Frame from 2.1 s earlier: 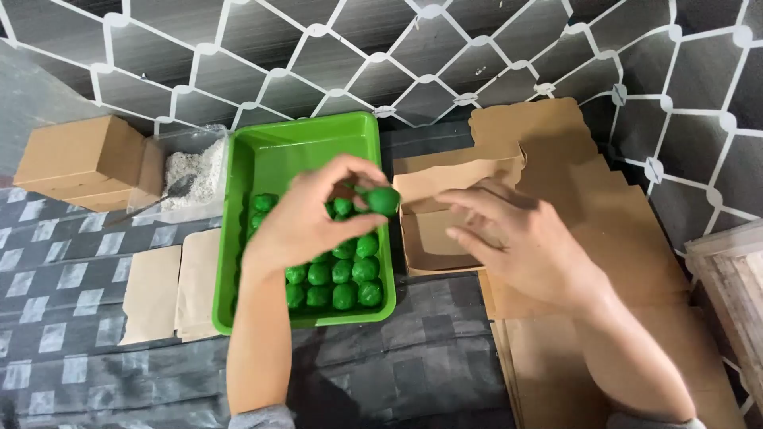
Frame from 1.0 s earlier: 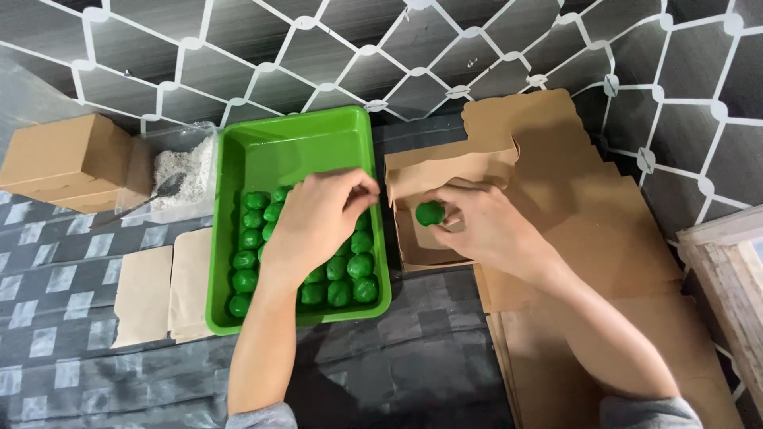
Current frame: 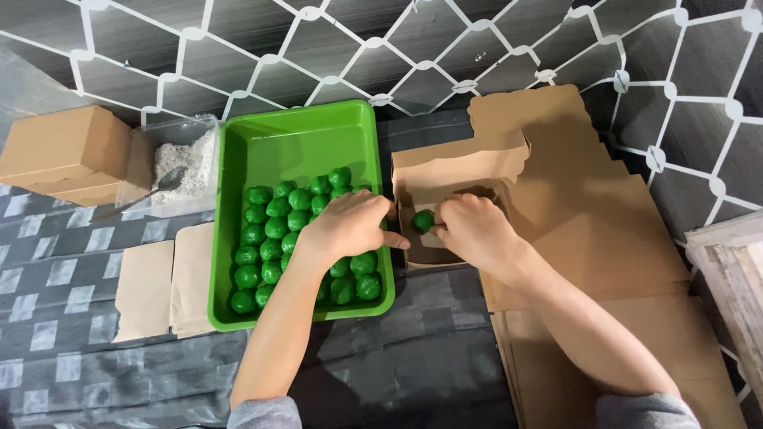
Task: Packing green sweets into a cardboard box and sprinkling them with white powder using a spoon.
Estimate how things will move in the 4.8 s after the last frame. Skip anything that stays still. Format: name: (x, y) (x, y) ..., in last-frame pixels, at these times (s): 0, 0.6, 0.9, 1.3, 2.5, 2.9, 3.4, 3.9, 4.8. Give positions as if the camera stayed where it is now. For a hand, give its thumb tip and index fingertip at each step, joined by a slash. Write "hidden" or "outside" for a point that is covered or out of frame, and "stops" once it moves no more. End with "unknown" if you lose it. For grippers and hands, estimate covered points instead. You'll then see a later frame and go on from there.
round green sweet: (258, 195) (258, 195) (258, 195) (258, 195) hidden hidden (333, 198) (400, 201) (444, 218)
left hand: (408, 252)/(377, 233) (413, 248)/(386, 230) (411, 249)/(386, 231) (393, 241)/(385, 219) (241, 208)/(257, 178) (263, 204)/(267, 178) (331, 211)/(327, 183) (400, 220)/(395, 178) (396, 249)/(397, 229)
right hand: (442, 232)/(448, 225) (439, 236)/(447, 231) (438, 239)/(446, 233) (440, 233)/(439, 224) (482, 222)/(464, 181) (476, 222)/(452, 183) (466, 220)/(446, 189) (438, 239)/(433, 192) (448, 227)/(442, 216)

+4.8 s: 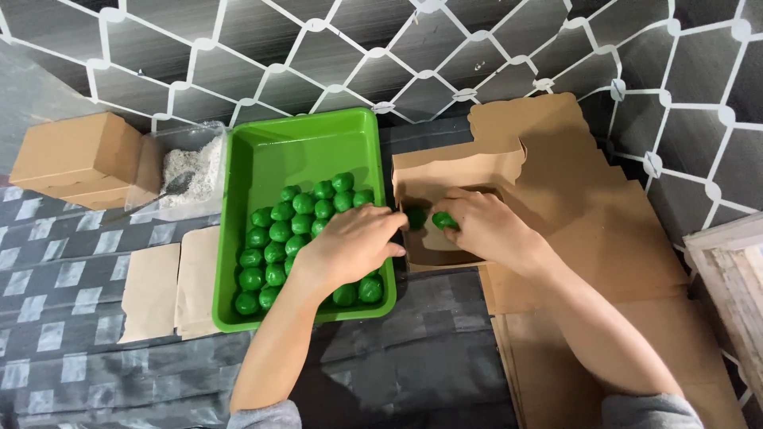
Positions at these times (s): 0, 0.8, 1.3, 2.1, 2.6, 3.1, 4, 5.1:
round green sweet: (290, 193) (290, 193) (290, 193) (290, 193) (290, 193) (315, 190) (359, 185) (454, 211)
left hand: (398, 250)/(400, 231) (404, 240)/(395, 239) (403, 244)/(395, 237) (398, 240)/(395, 231) (371, 214)/(381, 192) (274, 204)/(289, 186) (358, 194)/(353, 166) (412, 262)/(409, 241)
right hand: (449, 230)/(444, 219) (458, 230)/(459, 224) (452, 227)/(452, 225) (448, 231)/(455, 232) (447, 224)/(451, 221) (468, 214)/(476, 203) (441, 230)/(424, 188) (478, 223)/(473, 227)

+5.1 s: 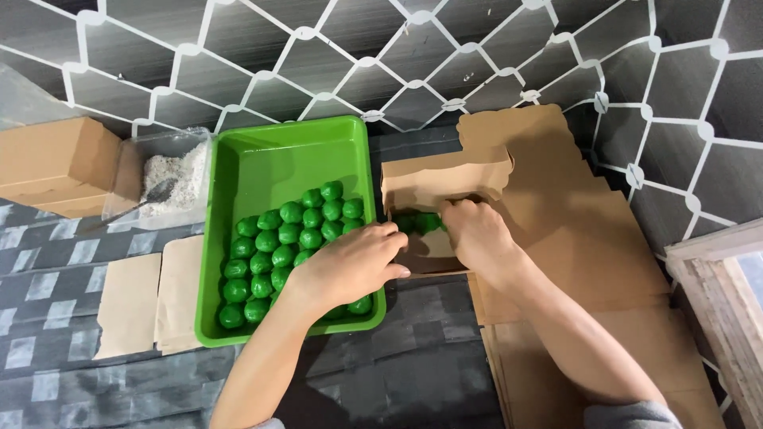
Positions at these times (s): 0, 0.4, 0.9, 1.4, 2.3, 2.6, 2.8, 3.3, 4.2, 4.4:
round green sweet: (291, 212) (291, 212) (291, 212) (291, 212) (289, 210) (293, 205) (322, 208) (413, 234) hidden hidden
left hand: (402, 273)/(398, 252) (402, 272)/(398, 249) (408, 278)/(413, 249) (282, 205)/(279, 184) (267, 213)/(291, 199) (289, 220)/(299, 199) (319, 225)/(323, 196) (418, 253)/(402, 218) (396, 270)/(396, 236) (395, 270)/(398, 234)
right hand: (467, 233)/(462, 236) (466, 228)/(455, 223) (474, 227)/(453, 211) (523, 213)/(513, 185) (512, 220)/(499, 178) (506, 222)/(495, 181) (484, 235)/(470, 205) (425, 263)/(403, 225) (486, 233)/(475, 234) (484, 233)/(474, 238)

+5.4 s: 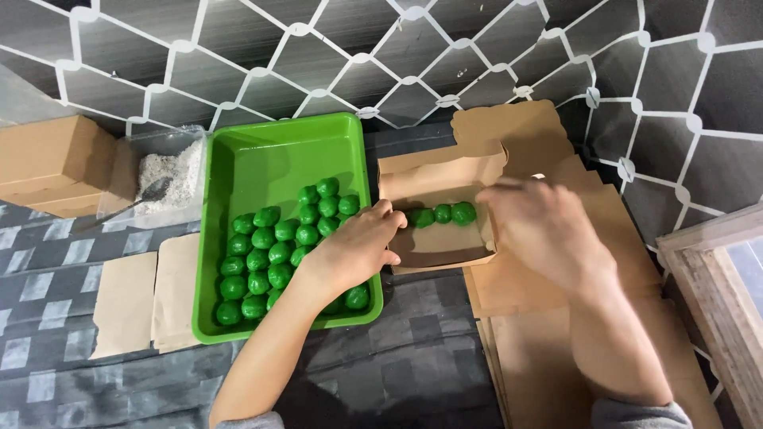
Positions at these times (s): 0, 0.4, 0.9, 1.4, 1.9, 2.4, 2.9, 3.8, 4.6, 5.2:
round green sweet: (308, 194) (308, 194) (308, 194) (308, 194) (308, 194) (308, 194) (308, 194) hidden (341, 192) (417, 221)
left hand: (395, 264)/(396, 232) (394, 262)/(395, 228) (391, 264)/(396, 229) (393, 265)/(396, 229) (396, 265)/(399, 230) (279, 205)/(283, 178) (264, 223)/(273, 205) (298, 213)/(309, 182) (345, 214)/(333, 168) (399, 234)/(396, 217)
right hand: (511, 215)/(499, 217) (471, 222)/(466, 231) (468, 209)/(464, 232) (511, 216)/(494, 215) (477, 241)/(469, 246) (469, 218)/(462, 209) (482, 205)/(469, 166) (480, 192)/(460, 171) (433, 221)/(410, 212) (416, 233)/(408, 212)

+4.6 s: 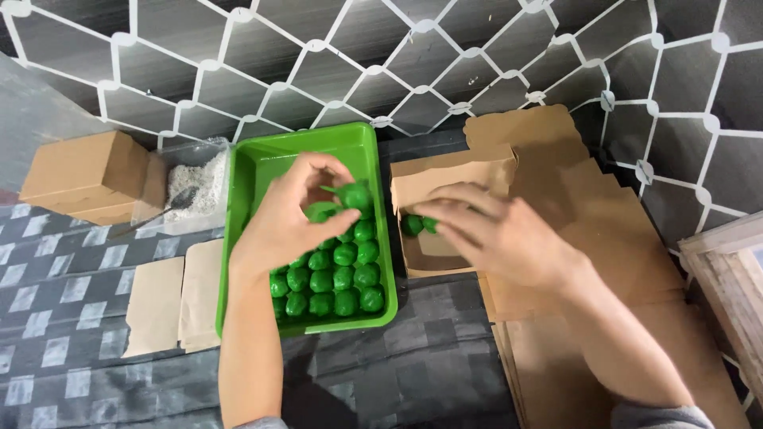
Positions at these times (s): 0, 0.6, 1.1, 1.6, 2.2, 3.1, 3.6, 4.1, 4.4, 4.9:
round green sweet: (354, 197) (428, 224) (419, 248) stops
round green sweet: (343, 194) (343, 194) (343, 194) (343, 194) (343, 194) hidden hidden hidden hidden (362, 195)
left hand: (358, 217)/(347, 174) (410, 237)/(407, 220) (393, 239)/(395, 229) (396, 240)/(394, 233) (396, 240)/(396, 233) (346, 218)/(362, 209) (312, 220)/(345, 194) (307, 218)/(333, 196) (308, 215)/(342, 188) (371, 215)/(368, 185)
right hand: (443, 223)/(420, 215) (427, 236)/(419, 215) (424, 258)/(411, 241) (423, 257)/(427, 244) (433, 253)/(443, 255) (463, 228)/(447, 224) (500, 209)/(484, 182) (501, 215)/(482, 181) (495, 219)/(475, 184) (469, 228)/(450, 198)

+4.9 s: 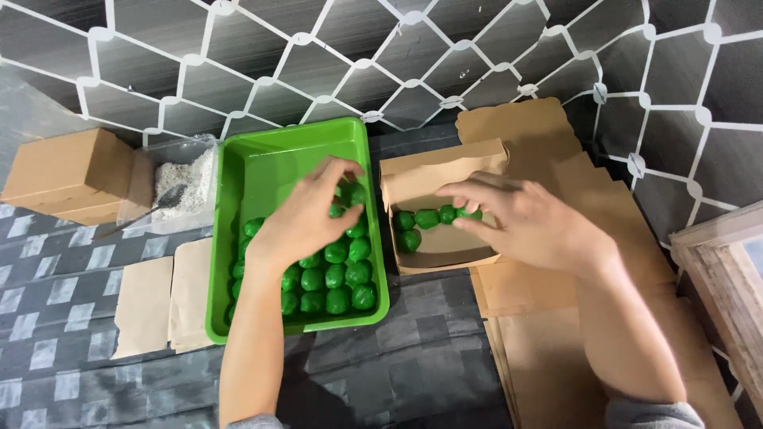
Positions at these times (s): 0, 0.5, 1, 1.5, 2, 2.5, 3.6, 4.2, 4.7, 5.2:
round green sweet: (351, 193) (413, 231) (438, 235) (434, 241) stops
round green sweet: (336, 210) (336, 210) (336, 210) (336, 210) (336, 210) hidden (339, 208) (397, 236) (427, 242) (454, 235)
left hand: (360, 213)/(358, 183) (424, 243)/(406, 209) (395, 251)/(385, 232) (398, 260)/(392, 237) (398, 260)/(395, 242) (354, 239)/(372, 216) (335, 218)/(341, 196) (401, 258)/(396, 221) (424, 258)/(407, 228) (389, 262)/(388, 232)
right hand: (459, 225)/(440, 195) (422, 249)/(406, 221) (443, 249)/(452, 237) (440, 253)/(438, 227) (440, 246)/(437, 234) (448, 238)/(434, 229) (466, 243)/(461, 219) (435, 250)/(407, 212) (432, 257)/(416, 234) (464, 248)/(469, 236)

